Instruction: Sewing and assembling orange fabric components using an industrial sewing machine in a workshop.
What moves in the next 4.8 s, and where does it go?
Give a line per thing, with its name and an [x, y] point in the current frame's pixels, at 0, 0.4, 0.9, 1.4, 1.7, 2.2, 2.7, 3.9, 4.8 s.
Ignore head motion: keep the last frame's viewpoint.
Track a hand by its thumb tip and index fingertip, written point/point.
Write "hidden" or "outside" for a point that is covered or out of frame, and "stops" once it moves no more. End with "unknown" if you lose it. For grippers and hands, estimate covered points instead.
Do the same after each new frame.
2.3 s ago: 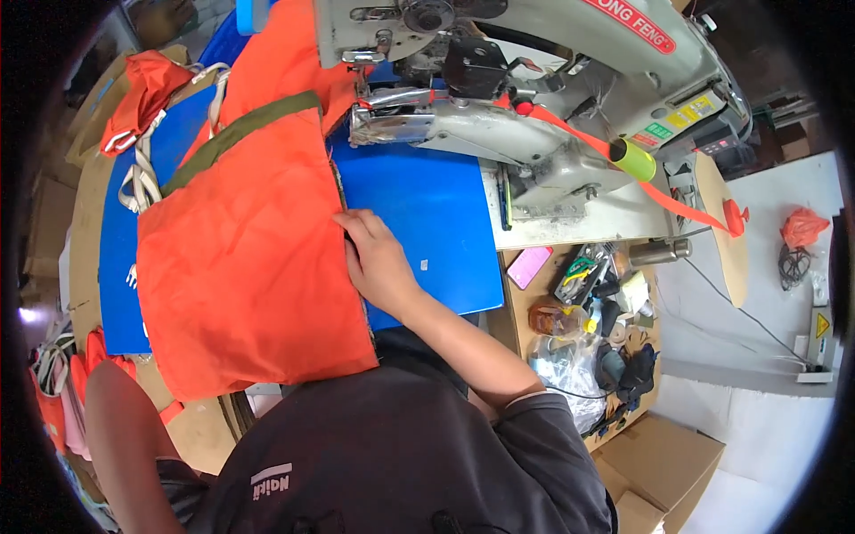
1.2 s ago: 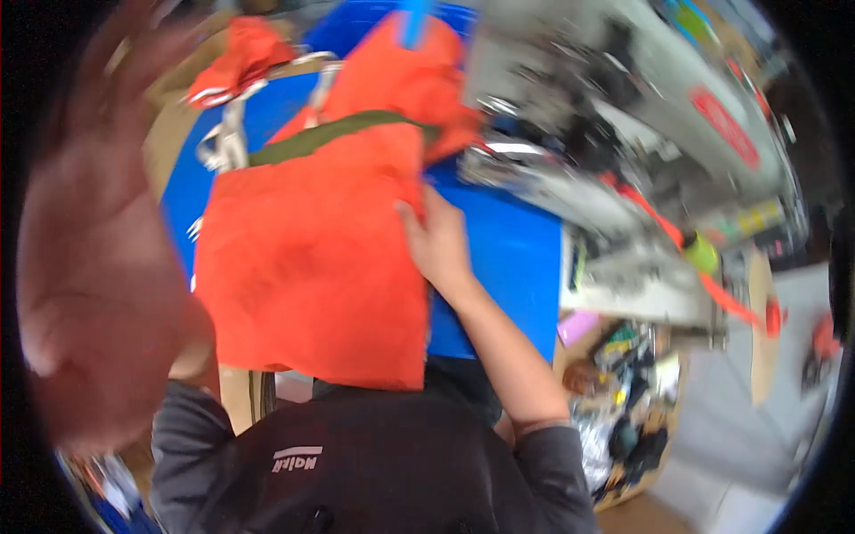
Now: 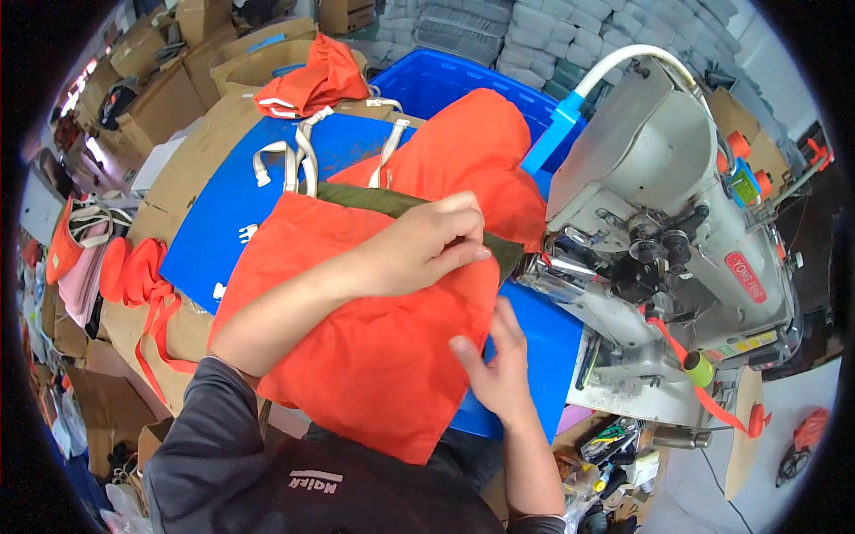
orange fabric panel with olive green lining: [367, 320] [359, 329] [355, 320] [345, 315] [340, 314] [329, 316] [335, 317] [390, 322] [394, 313]
left hand: [478, 262]/[462, 255] [473, 270]/[461, 259] [478, 297]/[472, 288] [474, 312]/[476, 307] [467, 321]/[468, 315] [479, 348]/[487, 329] [482, 334]/[487, 320] [540, 263]/[530, 266] [533, 245]/[534, 250]
right hand: [463, 325]/[473, 303] [479, 268]/[477, 256] [505, 299]/[503, 293] [508, 317]/[503, 316] [500, 328]/[502, 325] [490, 347]/[506, 338] [479, 338]/[498, 339] [552, 272]/[541, 275] [549, 265]/[541, 276]

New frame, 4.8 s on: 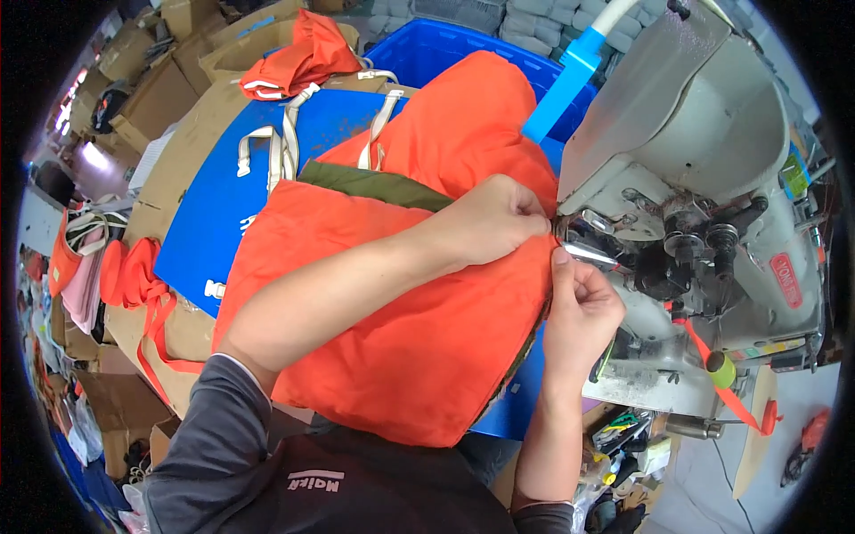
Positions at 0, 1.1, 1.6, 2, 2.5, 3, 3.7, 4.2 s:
orange fabric panel with olive green lining: [387, 307] [387, 310] [388, 300] [388, 304] [393, 306] [402, 297] stops
left hand: [543, 228]/[544, 232] [539, 217]/[532, 218] [510, 340]/[514, 292] [491, 352]/[512, 293] [495, 353]/[526, 306] [510, 312]/[540, 270] [511, 331]/[514, 289] [487, 327]/[512, 297]
right hand: [561, 252]/[552, 264] [560, 306]/[571, 288] [522, 301]/[527, 288] [510, 316]/[519, 299] [519, 318]/[520, 310] [537, 283]/[536, 273] [506, 320]/[531, 285] [503, 334]/[527, 296]

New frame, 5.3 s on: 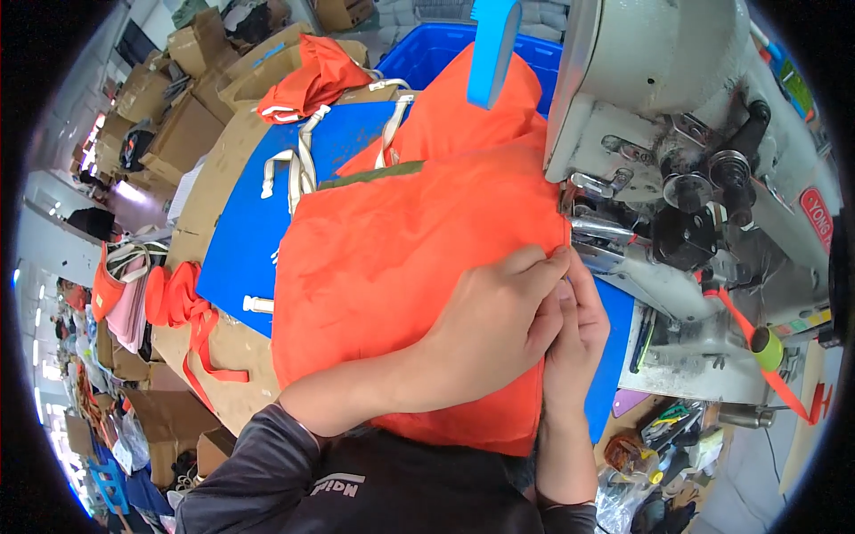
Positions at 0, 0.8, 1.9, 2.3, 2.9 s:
orange fabric panel with olive green lining: [421, 287] [411, 281] [423, 269] [422, 273] [420, 286]
left hand: [549, 295]/[570, 252] [558, 275]/[567, 236] [497, 337]/[517, 298] [496, 341]/[514, 301] [494, 363]/[516, 328]
right hand: [559, 284]/[563, 243] [576, 260]/[561, 238] [518, 345]/[537, 308] [521, 351]/[539, 311] [522, 355]/[534, 317]

